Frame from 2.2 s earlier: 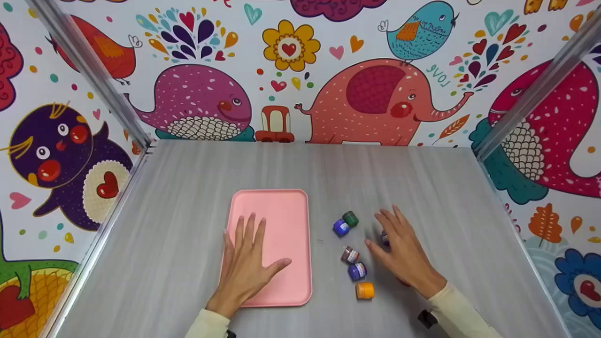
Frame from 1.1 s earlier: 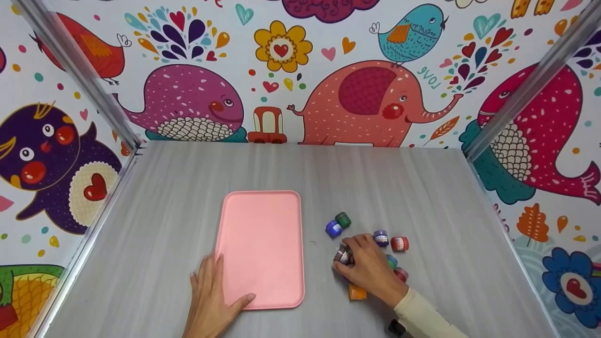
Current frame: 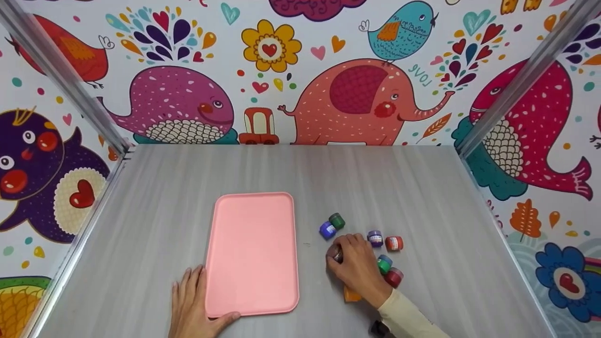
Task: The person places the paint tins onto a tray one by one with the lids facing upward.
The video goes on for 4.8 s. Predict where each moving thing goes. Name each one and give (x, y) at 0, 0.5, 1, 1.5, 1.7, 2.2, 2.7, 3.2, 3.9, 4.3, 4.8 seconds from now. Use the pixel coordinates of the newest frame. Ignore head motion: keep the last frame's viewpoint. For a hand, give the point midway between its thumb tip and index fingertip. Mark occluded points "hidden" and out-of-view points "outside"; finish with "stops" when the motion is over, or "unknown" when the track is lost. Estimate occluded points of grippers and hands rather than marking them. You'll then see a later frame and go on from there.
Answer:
brown paint tin: (335, 253) (324, 247) (305, 245) (286, 252) (278, 257) (259, 272) (248, 280) (243, 279) stops
right hand: (331, 257) (319, 251) (300, 250) (281, 258) (274, 263) (254, 277) (244, 286) (240, 285) (268, 268) (299, 264) (326, 270)

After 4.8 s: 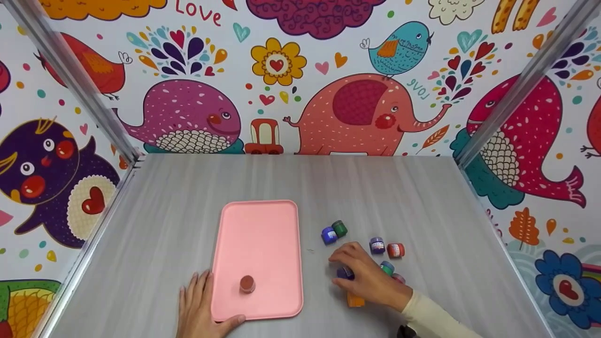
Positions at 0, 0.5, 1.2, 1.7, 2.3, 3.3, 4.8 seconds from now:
dark blue paint tin: (345, 272) (345, 273) (344, 273) (333, 266) (312, 264) (278, 260) (252, 258)
right hand: (330, 275) (337, 277) (340, 278) (328, 271) (306, 271) (274, 269) (248, 266)

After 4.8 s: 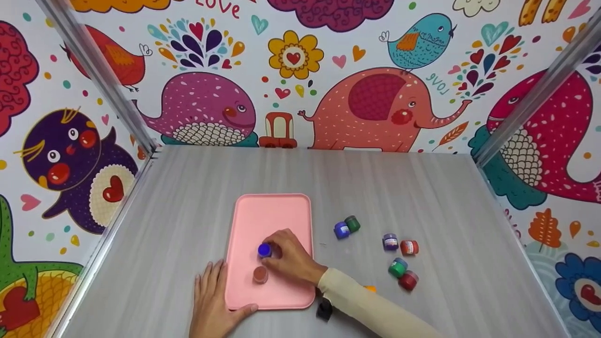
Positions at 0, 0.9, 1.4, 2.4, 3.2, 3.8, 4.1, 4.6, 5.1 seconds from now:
lighter blue paint tin: (341, 230) (341, 230) (341, 230) (342, 227) (344, 230) (342, 230) (341, 229) (334, 232) (322, 240)
right hand: (261, 257) (280, 253) (299, 245) (334, 230) (342, 235) (339, 236) (338, 235) (332, 239) (320, 248)

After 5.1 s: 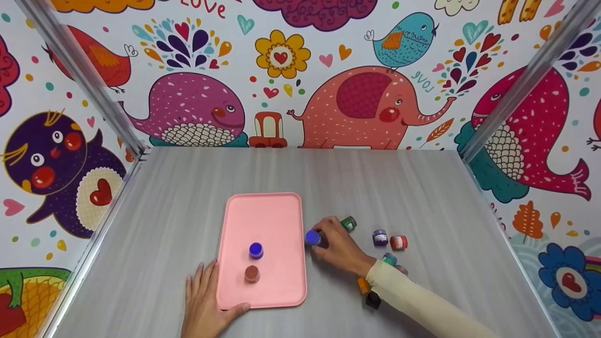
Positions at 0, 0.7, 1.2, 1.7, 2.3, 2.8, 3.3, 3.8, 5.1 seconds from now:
lighter blue paint tin: (313, 238) (301, 245) (291, 253) (282, 261) (275, 269) stops
right hand: (310, 245) (296, 253) (288, 261) (279, 268) (271, 277) (271, 279) (279, 277) (303, 275) (359, 290)

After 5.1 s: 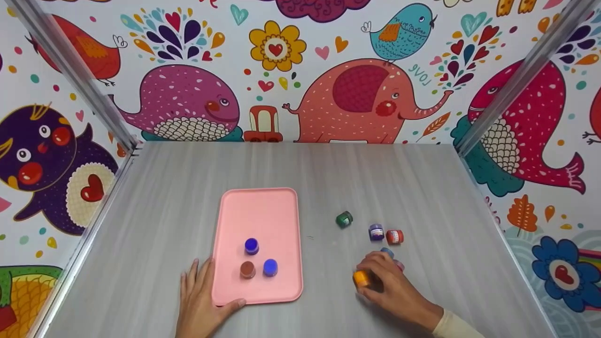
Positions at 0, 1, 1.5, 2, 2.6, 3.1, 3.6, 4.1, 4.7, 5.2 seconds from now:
yellow-orange paint tin: (362, 278) (355, 278) (342, 267) (328, 259) (306, 251) (297, 244) (284, 243) (276, 244) (272, 244) (271, 246)
right hand: (356, 285) (352, 285) (340, 273) (324, 267) (302, 260) (293, 253) (280, 252) (273, 251) (270, 251) (300, 232)

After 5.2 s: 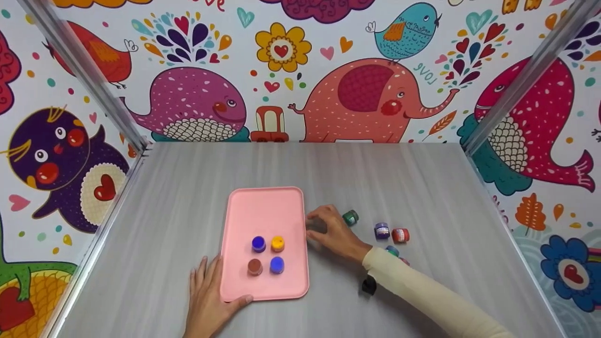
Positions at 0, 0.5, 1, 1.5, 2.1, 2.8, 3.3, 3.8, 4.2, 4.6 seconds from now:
dark green paint tin: (350, 218) (350, 218) (350, 218) (350, 219) (342, 215) (318, 214) (309, 211) (301, 207) (283, 217) (272, 223)
right hand: (306, 231) (335, 218) (345, 224) (349, 225) (338, 221) (315, 220) (304, 218) (297, 215) (281, 224) (270, 229)

